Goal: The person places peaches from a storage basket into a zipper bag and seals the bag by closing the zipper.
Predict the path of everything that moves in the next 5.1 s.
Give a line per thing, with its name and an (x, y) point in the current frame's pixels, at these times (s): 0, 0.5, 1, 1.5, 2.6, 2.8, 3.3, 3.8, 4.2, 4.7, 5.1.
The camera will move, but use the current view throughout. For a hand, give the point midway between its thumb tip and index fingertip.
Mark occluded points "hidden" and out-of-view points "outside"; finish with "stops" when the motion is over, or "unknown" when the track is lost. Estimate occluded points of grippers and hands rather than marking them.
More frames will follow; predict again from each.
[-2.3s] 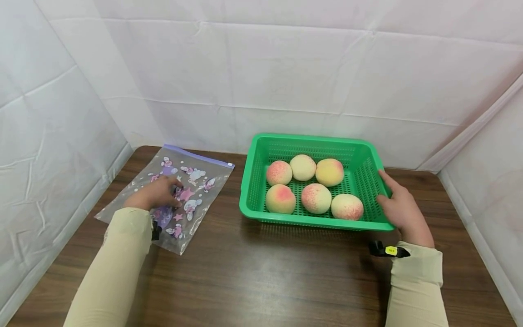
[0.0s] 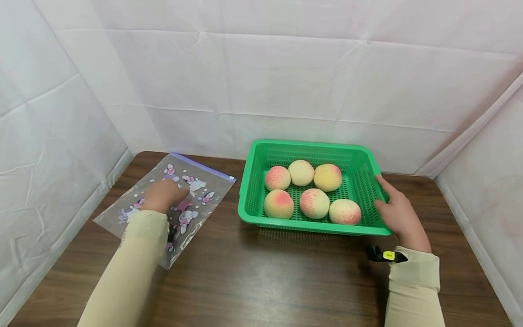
left hand: (181, 195) (185, 200) (186, 200) (185, 201) (184, 205) (183, 203) (183, 201) (183, 199) (183, 198) stops

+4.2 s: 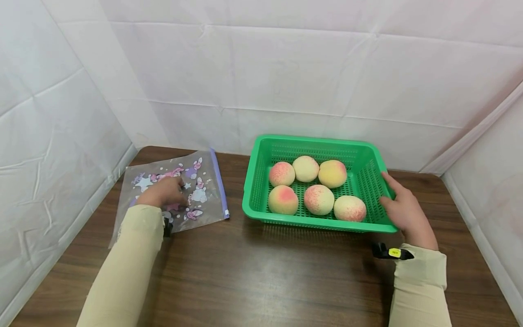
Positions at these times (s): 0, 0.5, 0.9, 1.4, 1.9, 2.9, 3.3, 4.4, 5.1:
left hand: (187, 193) (187, 192) (189, 191) (189, 191) (190, 189) (190, 188) (190, 188) (199, 186) (214, 188)

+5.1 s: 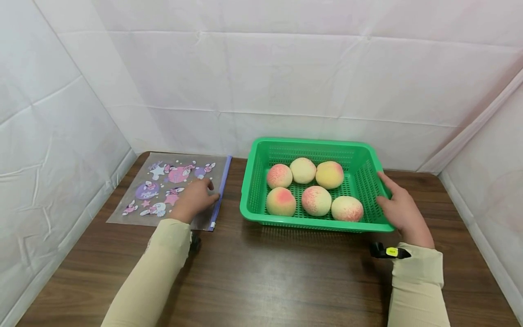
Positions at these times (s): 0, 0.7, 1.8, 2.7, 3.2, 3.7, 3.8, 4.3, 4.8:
right hand: (369, 181) (369, 180) (369, 180) (369, 181) (369, 181) (369, 180) (368, 180) (369, 178) (348, 176)

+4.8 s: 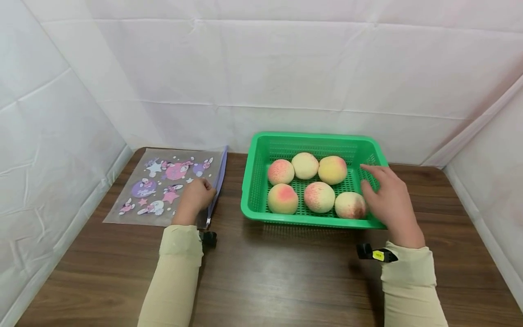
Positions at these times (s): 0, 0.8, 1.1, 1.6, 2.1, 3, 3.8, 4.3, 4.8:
left hand: (208, 191) (208, 191) (208, 190) (207, 189) (205, 188) (204, 186) (200, 185) (199, 184) (196, 182)
right hand: (352, 172) (289, 180) (280, 180) (269, 180) (255, 181) (233, 181) (209, 185) (203, 185) (196, 187)

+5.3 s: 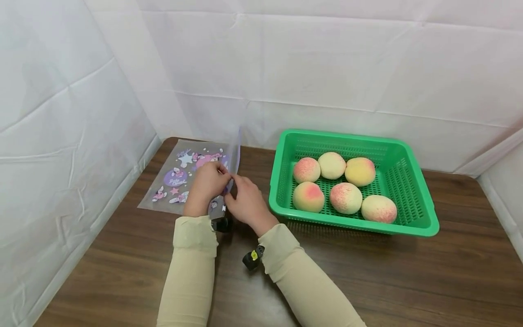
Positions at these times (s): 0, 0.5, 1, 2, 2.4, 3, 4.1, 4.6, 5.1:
left hand: (224, 176) (224, 170) (220, 171) (194, 160) (194, 158) (202, 159) (203, 155) stops
right hand: (226, 183) (231, 184) (234, 184) (240, 189) (243, 187) (240, 176) (234, 187) (228, 185) (234, 176)

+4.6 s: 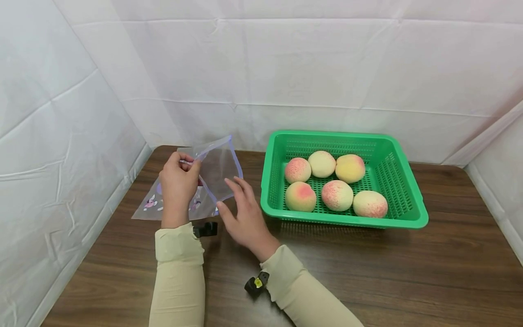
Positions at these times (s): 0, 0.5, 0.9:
right hand: (219, 189) (224, 179) (245, 172)

